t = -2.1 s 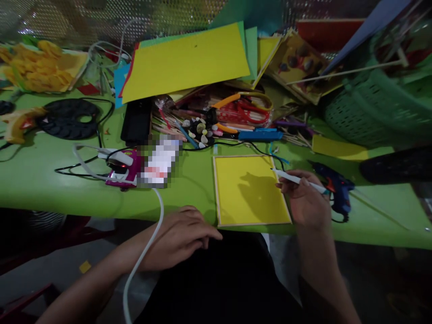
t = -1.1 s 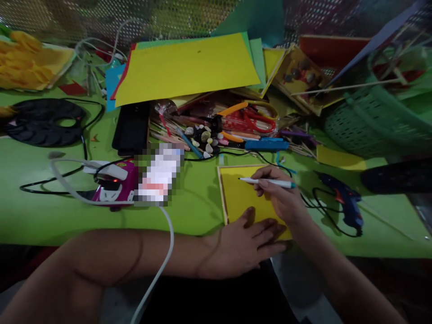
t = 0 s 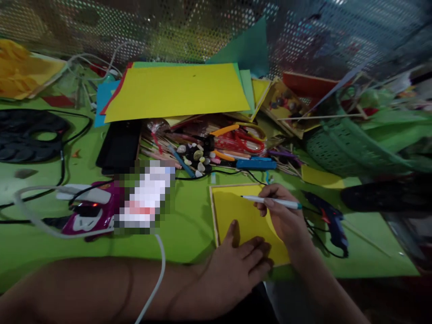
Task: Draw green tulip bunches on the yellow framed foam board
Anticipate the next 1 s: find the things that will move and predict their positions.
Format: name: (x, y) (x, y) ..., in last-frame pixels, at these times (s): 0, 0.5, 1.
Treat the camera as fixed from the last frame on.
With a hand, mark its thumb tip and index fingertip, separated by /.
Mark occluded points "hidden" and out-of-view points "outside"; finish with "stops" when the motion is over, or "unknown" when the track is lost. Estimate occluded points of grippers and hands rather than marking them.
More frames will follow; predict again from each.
white marker with teal end: (271, 202) (283, 200) (282, 196)
left hand: (259, 277)/(270, 261) (260, 280)/(270, 259) (251, 260)/(268, 254)
right hand: (262, 199)/(261, 197) (279, 196)/(273, 196) (284, 195)/(271, 193)

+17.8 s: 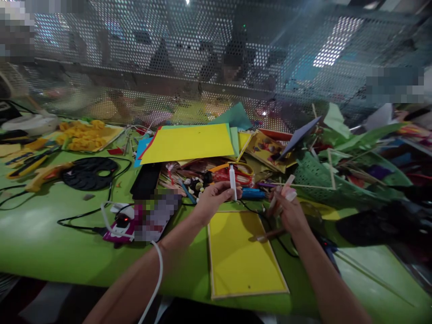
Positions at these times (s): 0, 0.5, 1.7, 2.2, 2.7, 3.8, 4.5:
white marker with teal end: (233, 182) (230, 180) (227, 178) (227, 177) (228, 179) (264, 208) (293, 212)
bunch of colored craft sticks: (281, 195) (291, 194) (264, 169) (270, 177) stops
left hand: (238, 189)/(237, 189) (235, 187)/(230, 186) (232, 185)/(227, 184) (231, 185)/(228, 183) (233, 186)/(228, 184) (250, 205)/(244, 212) (235, 262)/(235, 260)
right hand: (274, 191)/(275, 190) (286, 187)/(286, 188) (265, 171)/(263, 172) (279, 180)/(273, 174) (286, 227)/(280, 228) (260, 207)/(253, 199) (293, 206)/(286, 202)

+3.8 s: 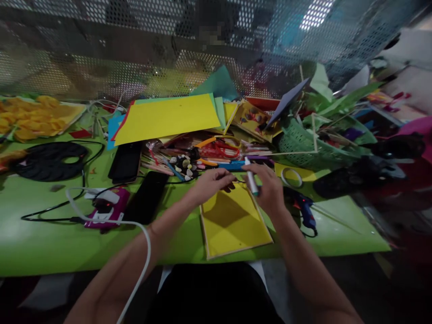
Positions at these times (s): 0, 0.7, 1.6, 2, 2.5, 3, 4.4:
white marker with teal end: (251, 177) (279, 176) (274, 182) (241, 191) (232, 194) stops
left hand: (238, 175)/(232, 183) (226, 228)/(226, 227) (267, 313)/(291, 315) (250, 268)/(267, 259) (247, 256)/(258, 246) stops
right hand: (248, 177)/(241, 169) (279, 171)/(272, 169) (268, 177)/(261, 177) (234, 190)/(231, 186) (223, 195)/(227, 194) stops

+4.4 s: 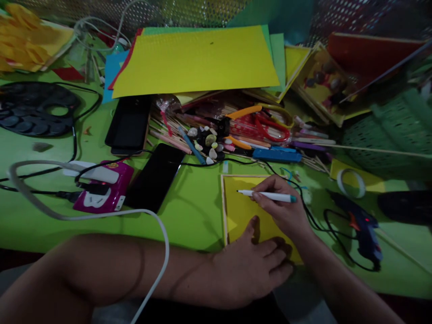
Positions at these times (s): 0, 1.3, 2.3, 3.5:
white marker with teal end: (267, 195) (268, 197) (271, 197) (275, 191)
right hand: (252, 193)/(259, 194) (253, 195)/(258, 196) (255, 194)/(261, 196) (260, 186)/(266, 189)

